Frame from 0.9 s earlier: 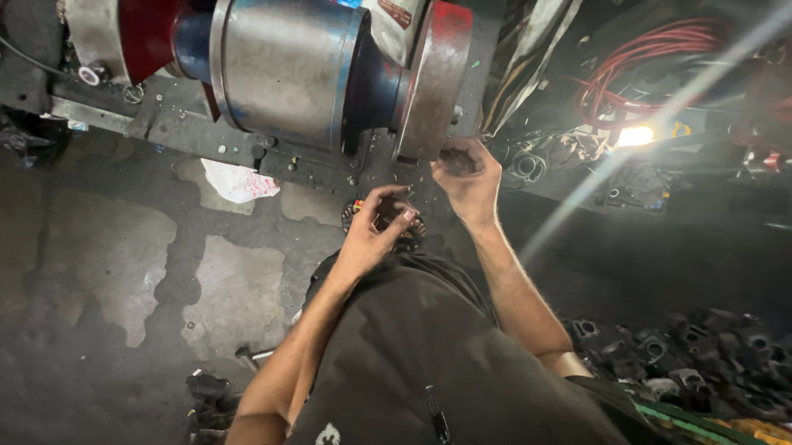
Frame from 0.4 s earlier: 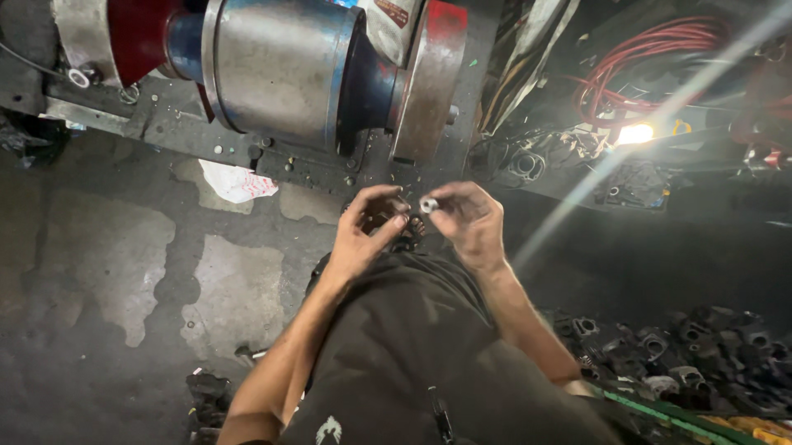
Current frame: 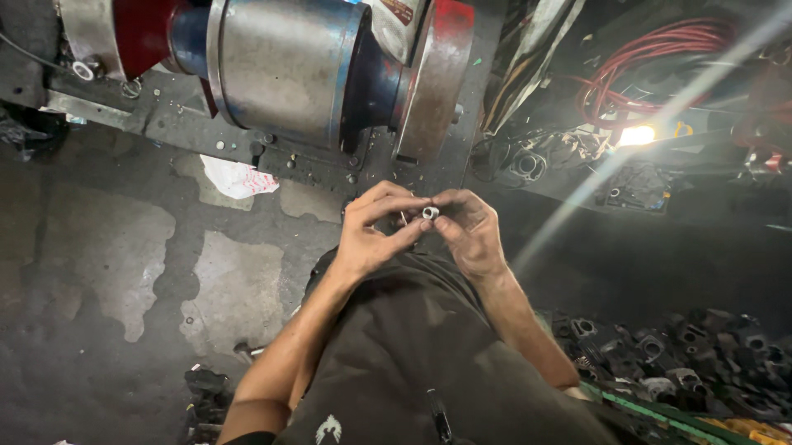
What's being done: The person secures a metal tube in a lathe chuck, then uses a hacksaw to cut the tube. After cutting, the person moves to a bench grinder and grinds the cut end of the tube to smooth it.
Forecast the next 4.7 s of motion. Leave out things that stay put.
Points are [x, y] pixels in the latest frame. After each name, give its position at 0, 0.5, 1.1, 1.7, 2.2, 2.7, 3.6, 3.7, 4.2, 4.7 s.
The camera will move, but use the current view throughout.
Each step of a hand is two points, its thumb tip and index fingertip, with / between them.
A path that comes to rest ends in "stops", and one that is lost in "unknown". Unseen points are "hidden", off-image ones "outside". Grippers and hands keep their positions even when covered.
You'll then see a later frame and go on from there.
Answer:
short metal tube piece: [429, 213] [438, 173] [435, 153] [381, 246] [110, 278] [34, 258] outside outside outside outside
left hand: [424, 225]/[424, 200] [419, 212]/[415, 181] [408, 230]/[394, 199] [342, 257]/[328, 228] [98, 296]/[78, 282] [41, 268]/[20, 257] outside outside outside outside
right hand: [438, 221]/[439, 202] [438, 183]/[445, 167] [432, 158]/[442, 142] [390, 248]/[377, 238] [135, 266]/[137, 268] outside unknown

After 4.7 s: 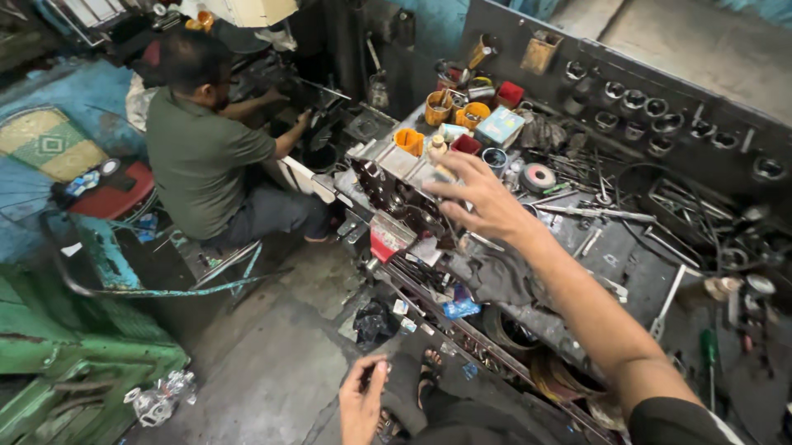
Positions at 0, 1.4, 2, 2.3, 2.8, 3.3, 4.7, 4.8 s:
short metal tube piece: [375, 367] [338, 275] [386, 317] [426, 356] outside [605, 385] hidden hidden
dirty grey-green rag: [565, 293] [565, 293] [565, 293] [565, 293] [565, 293] [565, 293] [607, 308] [615, 323]
left hand: [382, 366]/[384, 359] [330, 267]/[336, 267] [386, 317]/[386, 327] [422, 359]/[432, 365] outside [607, 391]/[606, 381] [601, 313]/[593, 304] [636, 332]/[629, 320]
right hand: [441, 202]/[424, 175] [499, 165]/[476, 159] [467, 422]/[477, 421] outside outside [622, 440]/[603, 424] [615, 363]/[610, 339] [611, 367]/[612, 332]

